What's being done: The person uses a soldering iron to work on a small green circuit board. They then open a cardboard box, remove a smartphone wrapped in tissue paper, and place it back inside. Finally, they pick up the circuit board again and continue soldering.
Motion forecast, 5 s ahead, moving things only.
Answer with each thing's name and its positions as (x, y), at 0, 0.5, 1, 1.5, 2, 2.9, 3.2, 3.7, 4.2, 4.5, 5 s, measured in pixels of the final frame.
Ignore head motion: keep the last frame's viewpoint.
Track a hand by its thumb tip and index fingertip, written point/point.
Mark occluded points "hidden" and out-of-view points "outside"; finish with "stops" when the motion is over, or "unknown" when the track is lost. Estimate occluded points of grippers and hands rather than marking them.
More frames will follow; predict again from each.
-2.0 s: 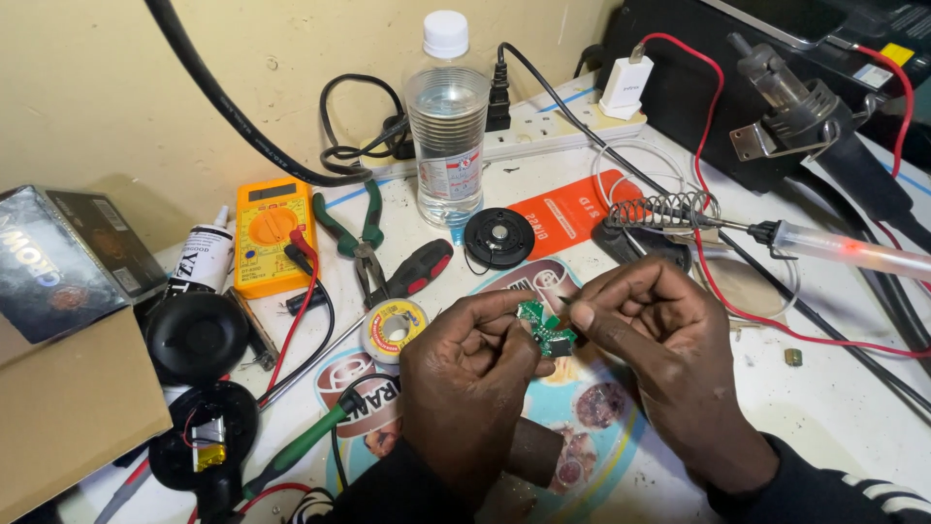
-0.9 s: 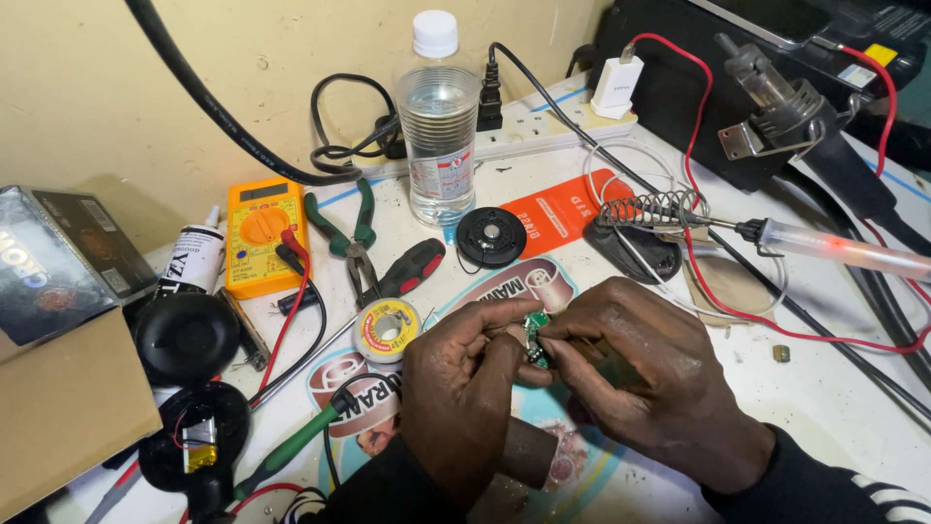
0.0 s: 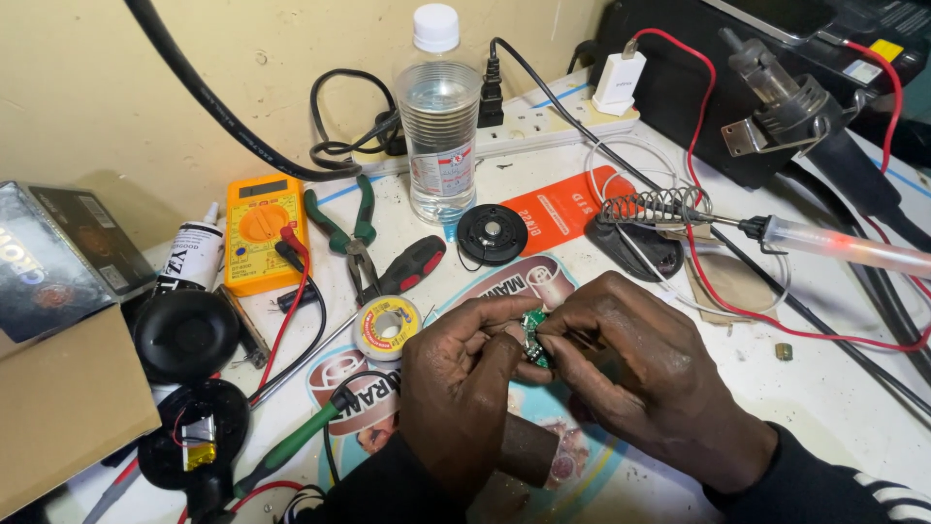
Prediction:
left hand: (511, 333)/(541, 301) (513, 334)/(543, 303) (514, 337)/(545, 303) (523, 335)/(544, 306) (526, 329)/(539, 302) (525, 353)/(555, 300) (530, 350)/(554, 303) (533, 354)/(557, 304) (537, 353)/(558, 306) (537, 354)/(556, 307) (539, 343)/(556, 309)
right hand: (549, 345)/(547, 330) (551, 347)/(549, 330) (551, 346)/(549, 328) (549, 348)/(551, 330) (557, 332)/(551, 322) (563, 345)/(561, 331) (560, 341)/(562, 334) (562, 342)/(567, 336) (571, 346)/(563, 336) (573, 346)/(564, 337) (560, 347)/(562, 337)

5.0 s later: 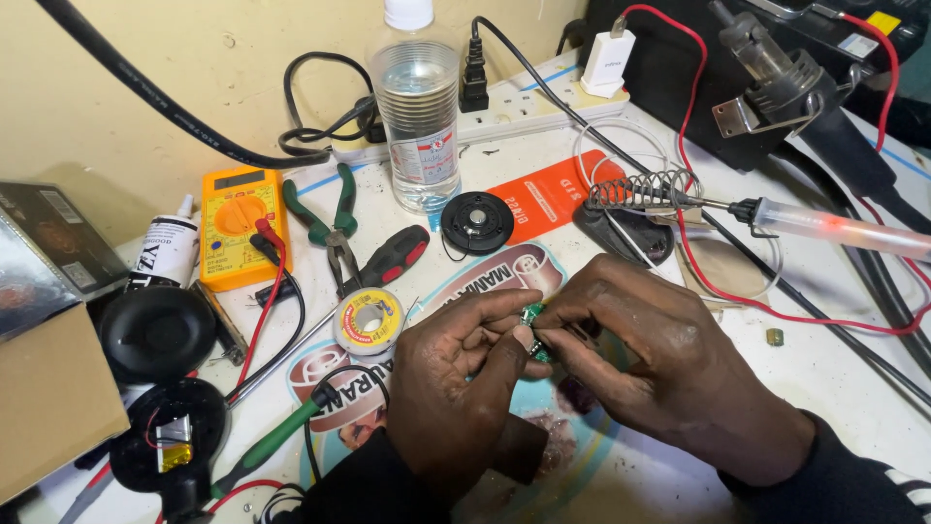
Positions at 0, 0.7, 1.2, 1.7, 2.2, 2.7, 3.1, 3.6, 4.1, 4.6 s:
small metal blade: hidden (594, 315) (581, 318) (584, 316) (562, 297) hidden hidden hidden hidden hidden
left hand: (521, 334)/(539, 299) (510, 336)/(537, 301) (511, 340)/(527, 298) (509, 344)/(528, 299) (499, 325)/(514, 290) stops
right hand: (541, 338)/(543, 328) (550, 331)/(554, 307) (541, 335)/(551, 315) (542, 336)/(553, 316) (574, 316)/(583, 301) (560, 331)/(559, 315) (554, 329)/(554, 318) (551, 332)/(559, 323) (550, 328)/(551, 320) (546, 331)/(550, 320)

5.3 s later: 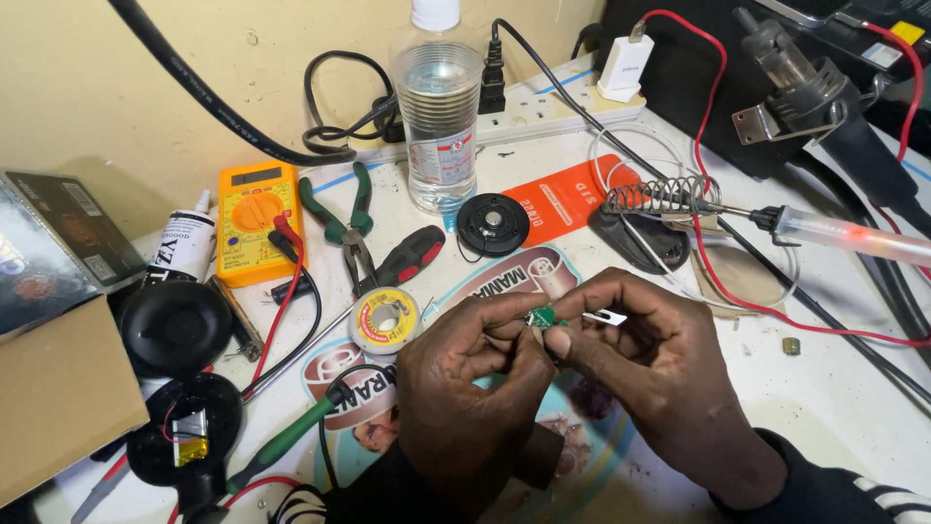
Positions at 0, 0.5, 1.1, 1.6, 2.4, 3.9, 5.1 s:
small green circuit board: (543, 319) (544, 330) (542, 329) (540, 331) (542, 333) (545, 339) (546, 340)
left hand: (535, 335)/(541, 302) (521, 342)/(545, 308) (519, 342)/(543, 308) (523, 336)/(539, 304) (518, 344)/(549, 298) (525, 338)/(550, 313) (537, 331)/(552, 311)

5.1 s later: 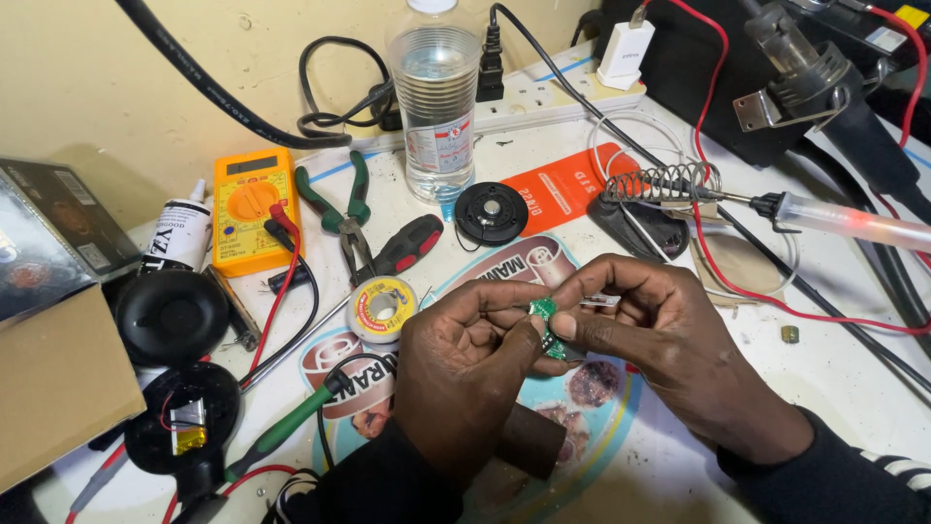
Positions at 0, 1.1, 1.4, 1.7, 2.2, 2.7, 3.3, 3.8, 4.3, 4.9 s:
small green circuit board: (548, 329) (555, 326) (553, 327) (553, 328) (558, 325) (544, 313) (522, 308) stops
small metal blade: (598, 301) (644, 288) hidden hidden hidden hidden hidden (589, 293) stops
left hand: (539, 320)/(555, 300) (528, 325)/(548, 297) (530, 320)/(546, 291) (527, 317)/(545, 290) (533, 315)/(547, 285) (520, 305)/(533, 278) (511, 310)/(528, 283) (512, 311)/(523, 279) (515, 312)/(529, 283) (518, 315)/(529, 287)
right hand: (553, 324)/(560, 319) (591, 300)/(596, 295) outside (886, 92)/(900, 22) (867, 111)/(907, 16) (861, 126)/(848, 103) (532, 335)/(525, 290) (542, 307)/(548, 289) (535, 312)/(547, 297) (538, 315)/(545, 291)

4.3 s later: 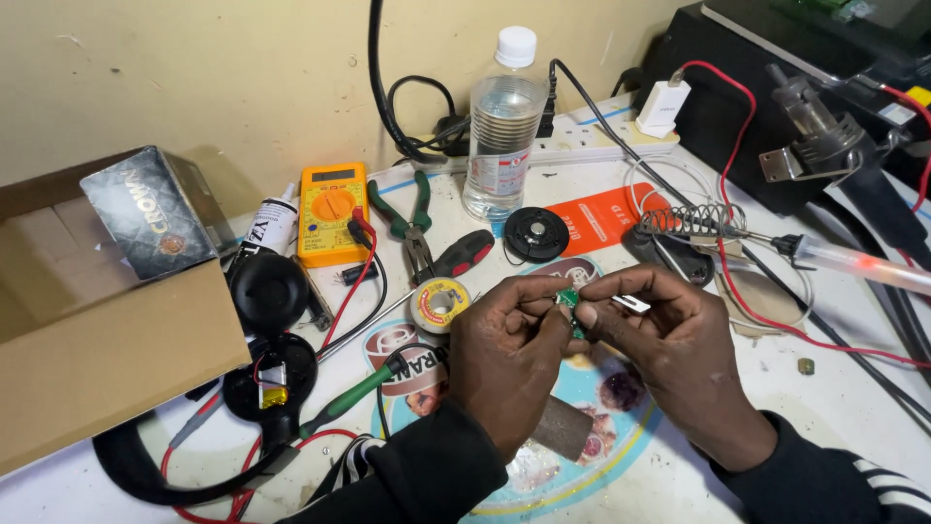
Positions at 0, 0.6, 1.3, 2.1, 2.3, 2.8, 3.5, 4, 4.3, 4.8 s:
small green circuit board: (569, 310) (570, 311) (574, 296) (596, 318) (588, 322) stops
small metal blade: (628, 303) (627, 304) (641, 298) (658, 291) (653, 295) (665, 289) hidden hidden hidden hidden
left hand: (564, 309)/(577, 287) (566, 312)/(577, 290) (570, 306)/(580, 282) (601, 329)/(595, 273) (602, 335)/(600, 280) (589, 323)/(598, 289) (597, 347)/(602, 296) stops
right hand: (579, 312)/(589, 301) (582, 315)/(588, 296) (587, 310)/(596, 307) (607, 306)/(619, 281) (602, 310)/(608, 283) (605, 305)/(623, 285) (603, 313)/(609, 310) (605, 316)/(606, 306) stops

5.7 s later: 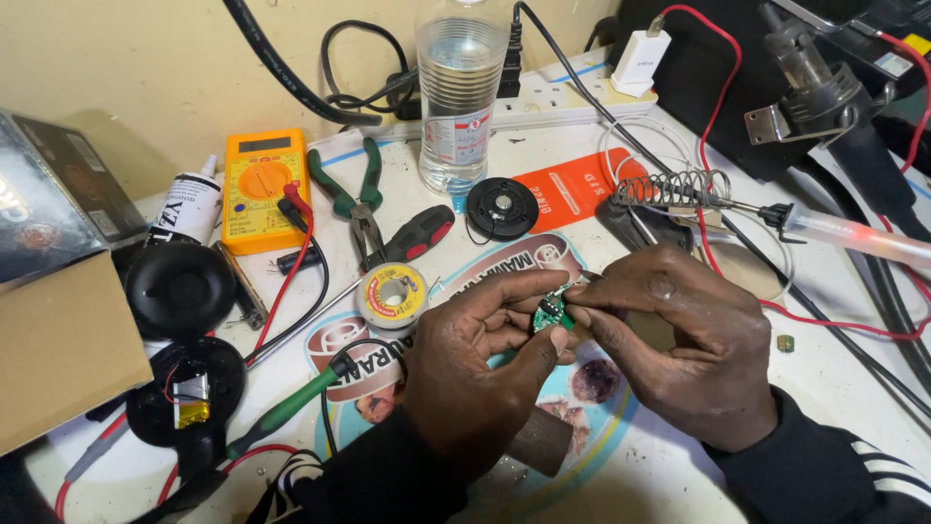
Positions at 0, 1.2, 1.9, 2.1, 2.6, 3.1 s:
small green circuit board: (554, 311) (557, 315) (536, 314) (534, 317) stops
left hand: (557, 336)/(568, 282) (540, 315)/(554, 296) (559, 313)/(563, 296) (563, 316)/(562, 297) (565, 317)/(565, 296) (558, 330)/(563, 294)
right hand: (578, 309)/(579, 296) (562, 322)/(579, 296) (566, 309)/(582, 301) (566, 314)/(584, 300) (567, 310)/(581, 301) (567, 304)/(583, 300)

